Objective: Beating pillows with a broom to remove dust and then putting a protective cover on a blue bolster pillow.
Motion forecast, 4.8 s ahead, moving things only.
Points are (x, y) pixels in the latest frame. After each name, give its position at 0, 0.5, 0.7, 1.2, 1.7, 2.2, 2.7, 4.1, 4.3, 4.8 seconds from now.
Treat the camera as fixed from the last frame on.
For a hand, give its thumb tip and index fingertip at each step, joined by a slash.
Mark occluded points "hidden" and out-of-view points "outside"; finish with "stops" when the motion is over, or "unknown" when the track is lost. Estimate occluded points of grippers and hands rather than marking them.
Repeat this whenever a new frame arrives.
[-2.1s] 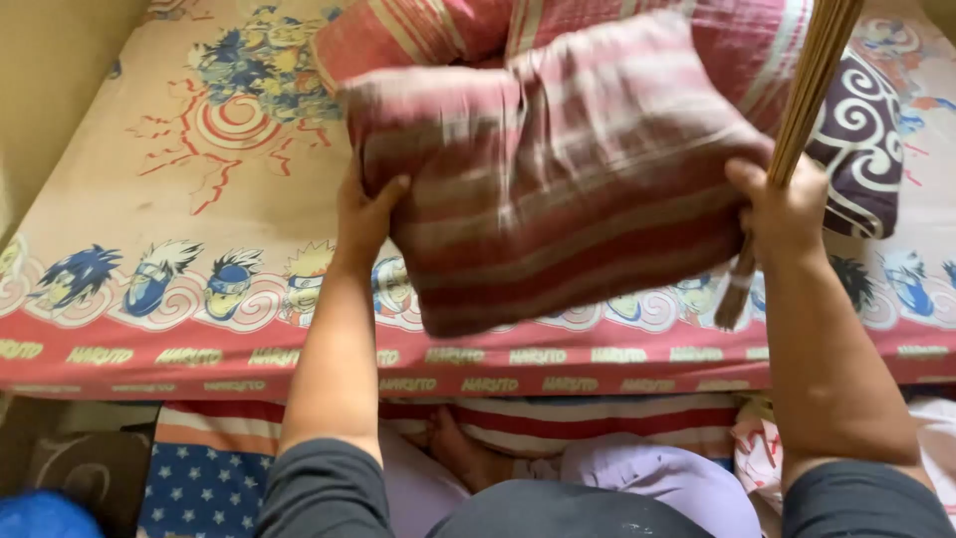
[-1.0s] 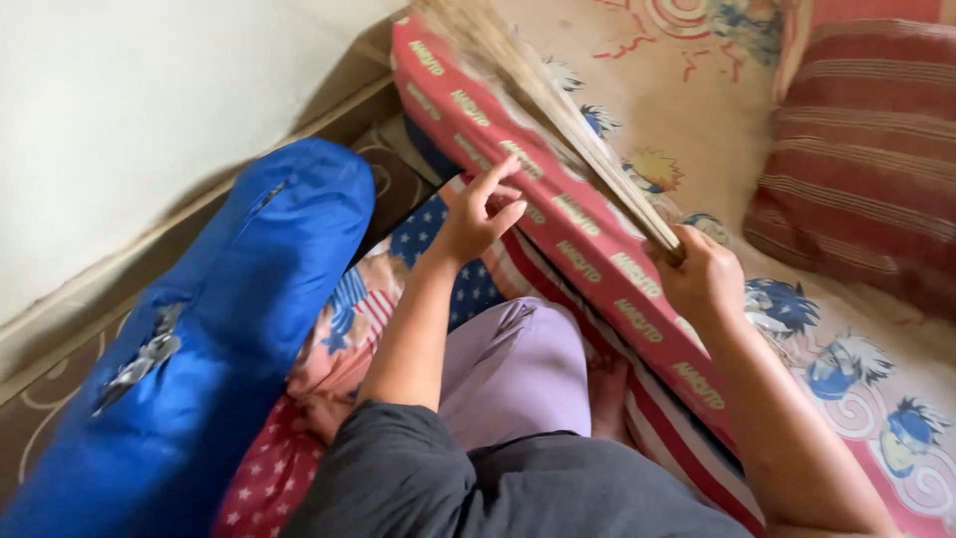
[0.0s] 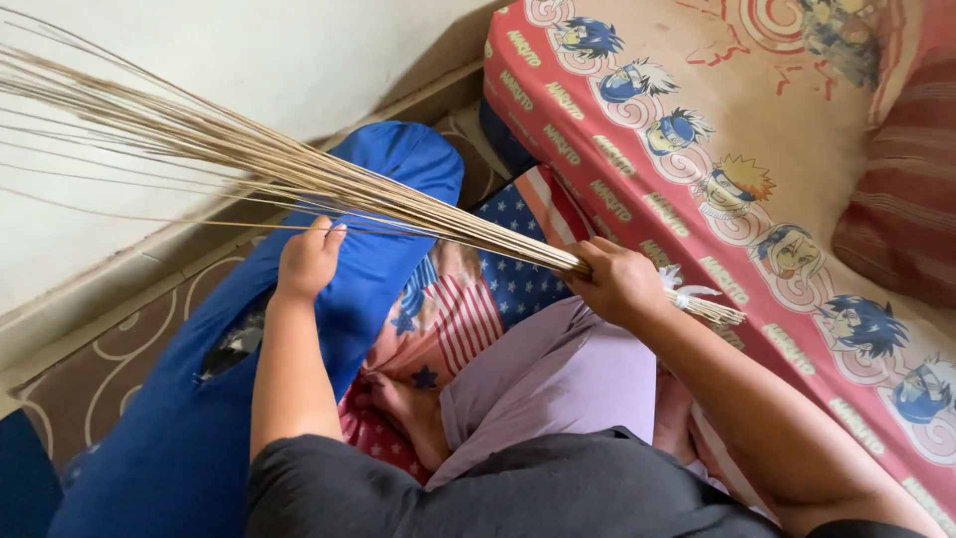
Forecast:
stick broom: (366, 191) (600, 72) (914, 111) outside outside outside outside outside outside outside
blue bolster pillow: (239, 344) (507, 289) (667, 240) (786, 349) (722, 350) (793, 368) (860, 318) outside stops
left hand: (343, 228)/(331, 237) (559, 213)/(516, 224) (824, 187)/(753, 176) outside (755, 245)/(753, 222) (641, 211)/(623, 154) (802, 94)/(796, 66) (874, 284)/(909, 217) (881, 286)/(917, 216) (847, 274)/(887, 213)
right hand: (564, 281)/(565, 257) (666, 249)/(705, 181) (902, 294)/outside outside outside outside outside outside outside outside

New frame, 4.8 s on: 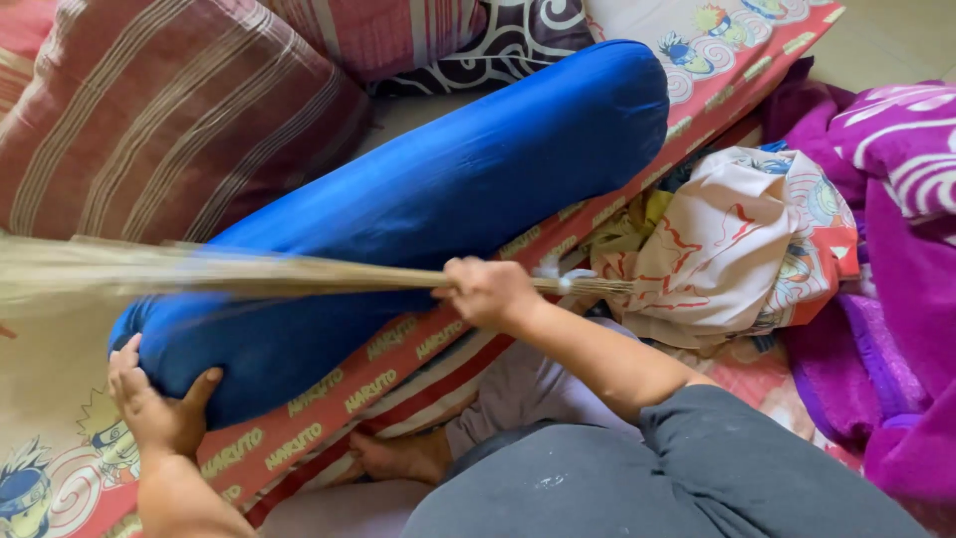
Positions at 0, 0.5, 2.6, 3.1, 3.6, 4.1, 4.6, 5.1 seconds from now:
stick broom: (291, 275) (555, 74) (267, 131) (285, 52) (227, 251) (623, 100) (465, 141) (375, 249)
blue bolster pillow: (411, 217) (398, 222) (439, 164) (398, 179) (398, 186) (388, 199) (410, 230) (408, 217)
left hand: (212, 370)/(134, 336) (218, 363)/(145, 304) (344, 259)/(342, 211) (349, 264)/(313, 179) (302, 380)/(266, 289) (222, 350)/(164, 280) (285, 412)/(271, 375) (281, 396)/(265, 360)
right hand: (437, 288)/(456, 281) (607, 185)/(621, 190) (425, 143)/(456, 151) (457, 134)/(474, 143) (473, 315)/(486, 303) (668, 249)/(682, 269) (611, 263)/(626, 270) (555, 304)/(577, 310)

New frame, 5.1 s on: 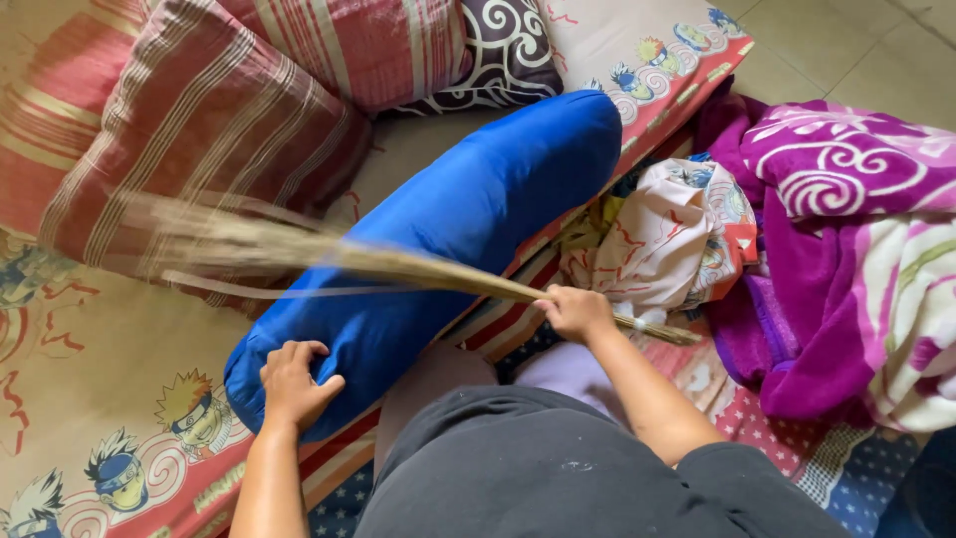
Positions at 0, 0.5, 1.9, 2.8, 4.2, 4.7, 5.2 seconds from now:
stick broom: (403, 266) (372, 240) (573, 101) (531, 77) (549, 149) (378, 291) (520, 165)
blue bolster pillow: (426, 239) (430, 246) (436, 255) (446, 270) (441, 212) (451, 200) (448, 205)
left hand: (340, 381)/(324, 355) (339, 381)/(324, 354) (325, 355)/(269, 297) (320, 424)/(266, 359) (320, 381)/(290, 344) (366, 323)/(295, 264) (358, 329)/(285, 277)
right hand: (541, 303)/(556, 305) (528, 301)/(544, 300) (588, 232)/(609, 229) (536, 180)/(574, 179) (595, 246)/(612, 252) (501, 309)/(512, 303) (583, 276)/(594, 282)

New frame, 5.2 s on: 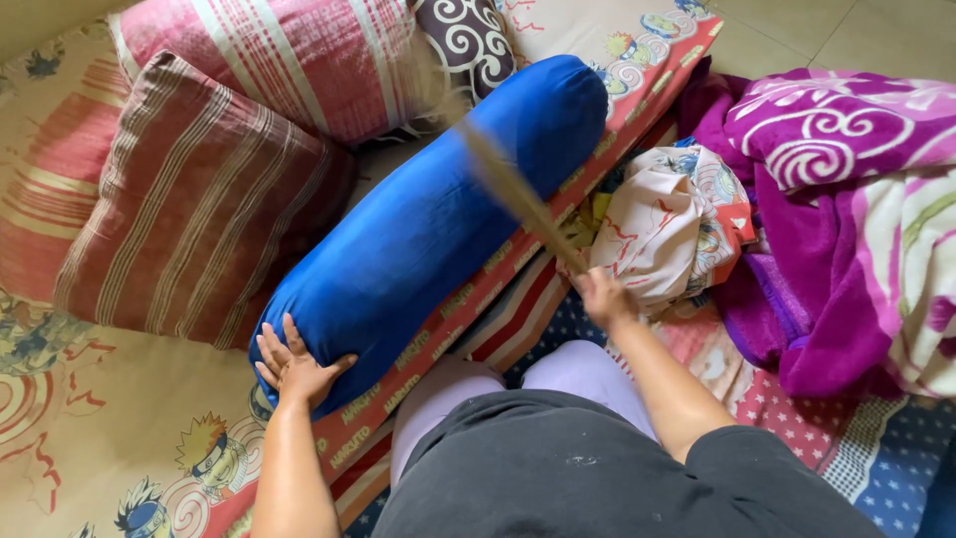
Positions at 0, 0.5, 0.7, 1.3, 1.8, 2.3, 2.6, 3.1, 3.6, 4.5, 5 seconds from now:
stick broom: (500, 176) (626, 175) (505, 174) (603, 161) (453, 211) (390, 343) (615, 157) (378, 339) (522, 160) (538, 69) (579, 69)
blue bolster pillow: (433, 224) (428, 220) (429, 222) (429, 225) (434, 244) (443, 240) (438, 246) (445, 249) (441, 251) (460, 260) (461, 258)
left hand: (359, 356)/(284, 314) (360, 356)/(284, 314) (359, 355)/(282, 313) (359, 358)/(284, 315) (312, 366)/(305, 371) (343, 402)/(336, 387) (353, 416)/(333, 421) (349, 413)/(323, 419) (351, 411)/(325, 417) (367, 450)/(358, 456) (321, 393)/(316, 379)
right hand: (577, 277)/(589, 282) (636, 267)/(649, 281) (583, 274)/(594, 277) (612, 259)/(621, 279) (573, 273)/(577, 283) (502, 327)/(520, 321) (644, 236)/(648, 256) (498, 329)/(516, 324) (588, 255)/(596, 271) (533, 152)/(583, 154) (563, 161)/(571, 165)

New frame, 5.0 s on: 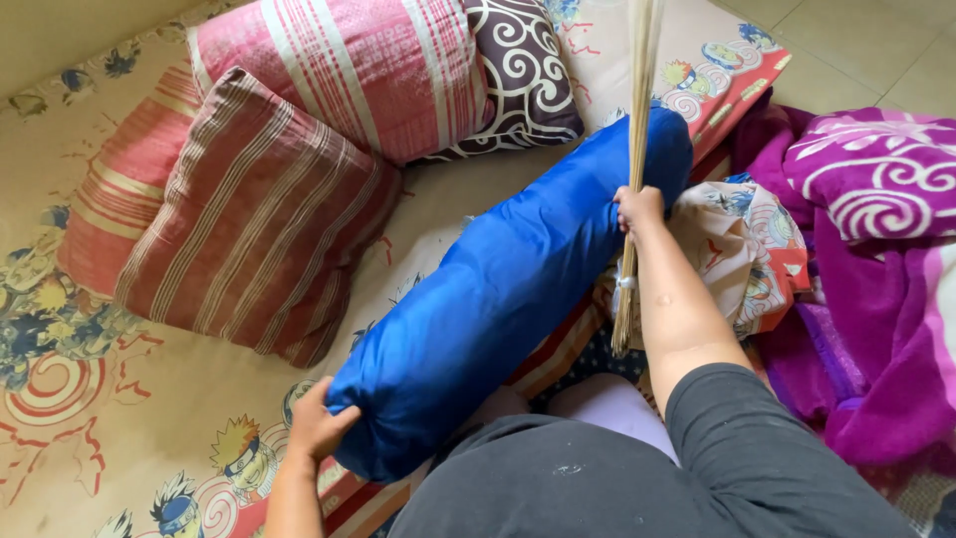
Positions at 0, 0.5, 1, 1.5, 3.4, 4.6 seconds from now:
stick broom: (641, 105) (366, 247) (614, 177) (588, 206) (413, 321) (606, 207)
blue bolster pillow: (500, 284) (485, 270) (481, 272) (475, 269) (480, 268) (459, 259)
left hand: (355, 411)/(350, 396) (319, 399)/(311, 367) (325, 384)/(319, 351) (378, 375)/(331, 326) outside (366, 344)/(330, 299)
right hand: (614, 196)/(622, 201) (510, 295)/(528, 291) (652, 276)/(660, 291) (638, 308)/(652, 308) (562, 367)/(563, 357) (637, 316)/(649, 326)

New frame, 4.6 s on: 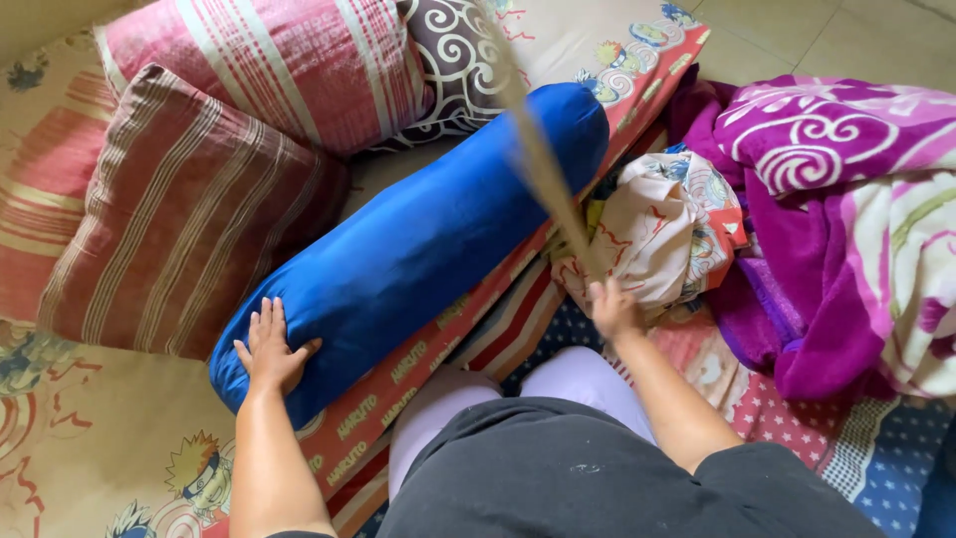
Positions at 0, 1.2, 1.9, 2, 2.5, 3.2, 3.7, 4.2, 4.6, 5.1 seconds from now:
stick broom: (550, 182) (599, 181) (563, 185) (629, 189) (486, 196) (550, 187) (392, 315) (510, 176) (623, 174) (763, 192)
blue bolster pillow: (411, 247) (407, 239) (410, 240) (409, 242) (412, 244) (413, 241) (416, 240) (409, 244) (409, 248) (421, 224)
left hand: (321, 341)/(278, 298) (314, 333)/(271, 293) (315, 333)/(271, 293) (316, 334)/(271, 294) (316, 333)/(272, 294) (315, 334)/(271, 294) (319, 332)/(276, 302) (312, 335)/(269, 294) (314, 334)/(269, 294) (391, 304)/(368, 264)
right hand: (589, 284)/(602, 294) (615, 281)/(632, 286) (608, 284)/(628, 283) (633, 271)/(649, 279) (587, 295)/(604, 293) (599, 289)/(618, 292) (534, 331)/(540, 325) (586, 287)/(600, 286) (644, 278)/(651, 290) (727, 310)/(737, 308)

